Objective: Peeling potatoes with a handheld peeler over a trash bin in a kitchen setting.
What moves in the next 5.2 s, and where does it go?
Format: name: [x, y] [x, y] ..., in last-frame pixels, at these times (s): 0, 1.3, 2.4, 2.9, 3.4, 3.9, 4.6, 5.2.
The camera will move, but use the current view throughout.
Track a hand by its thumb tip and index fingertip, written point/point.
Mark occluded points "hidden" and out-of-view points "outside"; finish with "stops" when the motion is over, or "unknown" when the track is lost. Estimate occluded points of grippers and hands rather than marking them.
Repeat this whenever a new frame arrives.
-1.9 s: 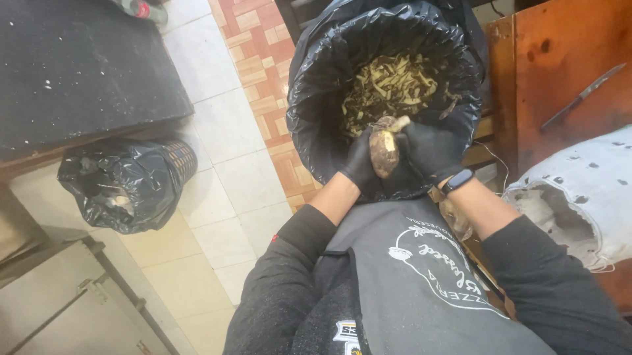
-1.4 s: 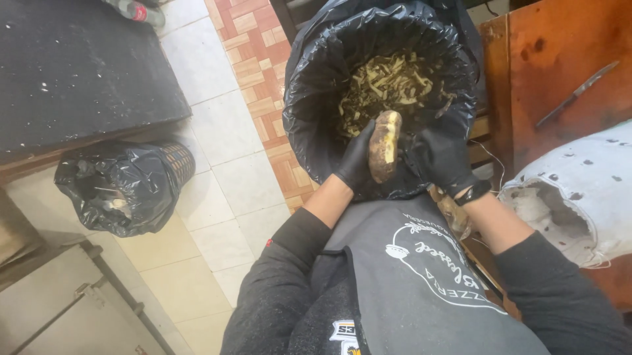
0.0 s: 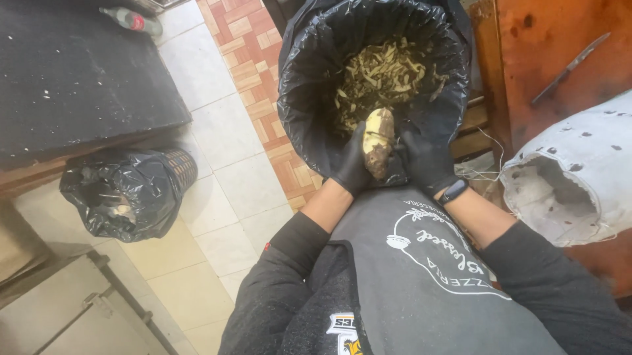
large oblong potato: [378, 143] [385, 142] [389, 159] [374, 151] [362, 144] [382, 159] [388, 163] [383, 159]
handheld vegetable peeler: [392, 139] [402, 143] [416, 111] [392, 124] [376, 140] [404, 120] [408, 137] [397, 149]
left hand: [362, 123]/[386, 121] [366, 125]/[399, 133] [375, 140]/[397, 141] [357, 133]/[376, 132] [351, 128]/[368, 127] [368, 138]/[393, 142] [403, 177]/[399, 140] [398, 174]/[391, 137]
right hand: [396, 145]/[403, 138] [416, 140]/[419, 135] [416, 117]/[422, 117] [393, 127]/[405, 129] [380, 142]/[392, 139] [401, 127]/[410, 126] [417, 135]/[421, 138] [401, 150]/[414, 146]

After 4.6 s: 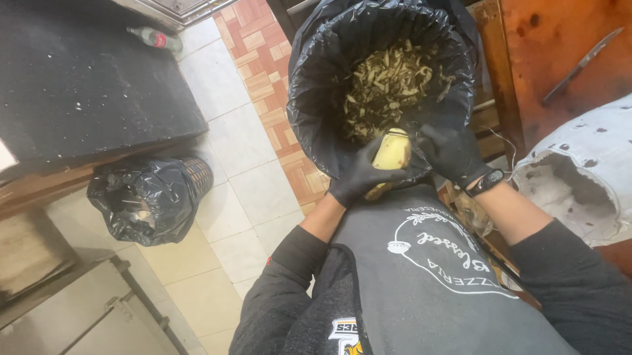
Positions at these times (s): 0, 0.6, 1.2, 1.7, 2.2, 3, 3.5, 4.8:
large oblong potato: [389, 161] [385, 158] [385, 162] [384, 158] [386, 158] [369, 150] stops
handheld vegetable peeler: [410, 137] [398, 148] [401, 124] [400, 150] [401, 147] [385, 125] [391, 121] [405, 128]
left hand: [404, 175]/[401, 139] [399, 173]/[393, 137] [399, 172]/[396, 141] [398, 159]/[396, 137] [393, 155]/[398, 140] [360, 138]/[376, 134] [357, 135]/[382, 138] [365, 154]/[373, 134]
right hand: [418, 135]/[423, 137] [402, 148]/[415, 145] [409, 133]/[416, 131] [413, 149]/[415, 138] [409, 148]/[411, 132] [391, 126]/[400, 128] [392, 121]/[401, 126] [405, 127]/[414, 131]

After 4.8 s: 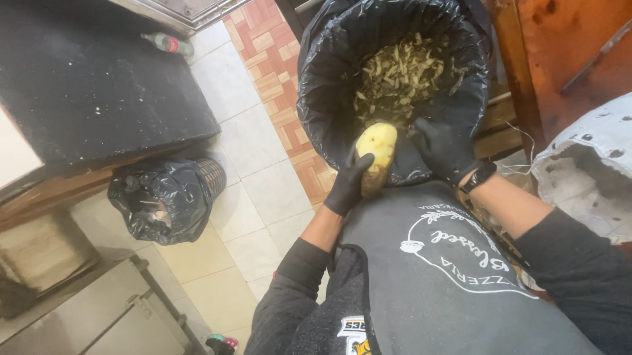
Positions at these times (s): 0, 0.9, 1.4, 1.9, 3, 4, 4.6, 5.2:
large oblong potato: [376, 156] [373, 157] [373, 147] [389, 122] [380, 151] [401, 162] [401, 162] [387, 160]
handheld vegetable peeler: [410, 129] [404, 135] [419, 128] [440, 126] [403, 126] [409, 119] [426, 115] [412, 116]
left hand: [370, 157]/[377, 137] [383, 171]/[369, 134] [373, 139]/[377, 128] [395, 137]/[394, 103] [388, 160]/[382, 130] [417, 176]/[393, 130] [418, 179]/[396, 132] [381, 156]/[391, 138]
right hand: [410, 129]/[419, 132] [408, 137]/[410, 139] [425, 129]/[423, 126] [449, 132]/[439, 148] [406, 138]/[414, 138] [407, 122]/[420, 122] [424, 114]/[430, 114] [409, 117]/[421, 124]

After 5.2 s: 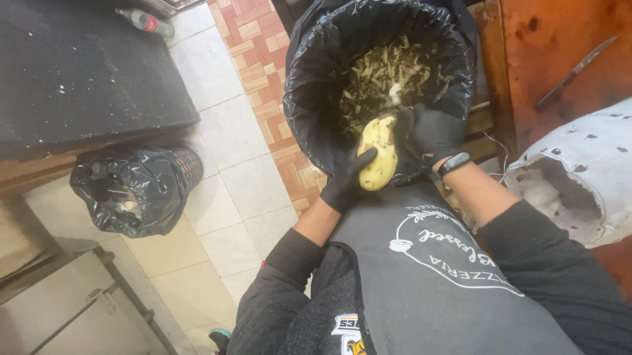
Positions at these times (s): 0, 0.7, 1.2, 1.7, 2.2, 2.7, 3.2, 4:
large oblong potato: [378, 153] [370, 152] [366, 146] [375, 144] [375, 148] [374, 150] [375, 150] [384, 156]
handheld vegetable peeler: [405, 110] [384, 121] [374, 113] [386, 150] [404, 104] [389, 117] [389, 132] [410, 106]
left hand: [373, 148]/[383, 131] [357, 132]/[380, 127] [350, 131]/[372, 123] [358, 128]/[380, 117] [360, 133]/[380, 125] [363, 132]/[377, 123] [366, 133]/[385, 132] [378, 144]/[393, 136]
right hand: [402, 111]/[413, 119] [389, 123]/[396, 125] [375, 117]/[391, 123] [391, 149]/[398, 146] [407, 105]/[417, 113] [387, 120]/[400, 123] [394, 136]/[404, 136] [412, 109]/[421, 116]

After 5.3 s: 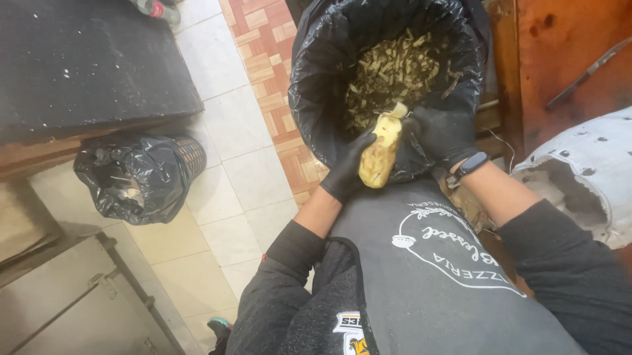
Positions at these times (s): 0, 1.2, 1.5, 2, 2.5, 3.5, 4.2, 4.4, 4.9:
large oblong potato: [380, 151] [388, 151] [390, 150] [394, 148] [384, 126] [399, 136] [391, 135] [398, 133] [399, 137]
handheld vegetable peeler: [401, 116] [413, 104] [406, 117] [410, 125] [401, 123] [411, 105] [413, 112] [414, 110] [425, 104]
left hand: [373, 135]/[386, 126] [374, 138]/[396, 131] [380, 139]/[395, 126] [403, 145]/[400, 124] [397, 140]/[393, 103] [412, 156]/[401, 114] [407, 146]/[396, 115] [412, 151]/[406, 110] [416, 149]/[409, 108]
right hand: [402, 121]/[414, 124] [415, 108]/[420, 114] [410, 120]/[417, 121] [419, 132]/[422, 121] [409, 133]/[420, 131] [417, 106]/[423, 109] [418, 112]/[418, 108] [422, 109]/[421, 104] [423, 107]/[428, 112]

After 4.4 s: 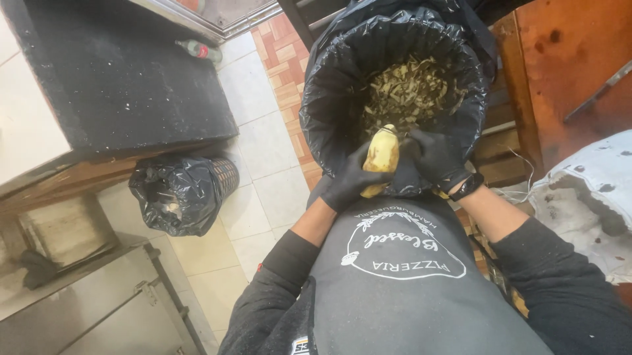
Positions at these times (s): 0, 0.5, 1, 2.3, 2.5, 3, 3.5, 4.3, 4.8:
large oblong potato: [380, 161] [380, 165] [380, 167] [374, 170] [374, 161] [363, 164] [368, 166] [365, 178] [362, 156]
handheld vegetable peeler: [401, 139] [412, 133] [409, 141] [410, 139] [405, 152] [394, 138] [393, 162] [411, 119] [380, 167]
left hand: [392, 178]/[389, 140] [394, 177]/[390, 139] [391, 177]/[387, 136] [364, 155]/[387, 158] [362, 149]/[388, 150] [354, 146]/[378, 136] [351, 142]/[379, 141] [357, 160]/[376, 160] [352, 138]/[375, 137]
right hand: [407, 139]/[408, 134] [409, 137]/[416, 141] [409, 142]/[413, 137] [413, 138]/[413, 135] [407, 152]/[411, 147] [401, 141]/[404, 141] [395, 157]/[399, 155] [407, 125]/[416, 127] [387, 178]/[391, 171]

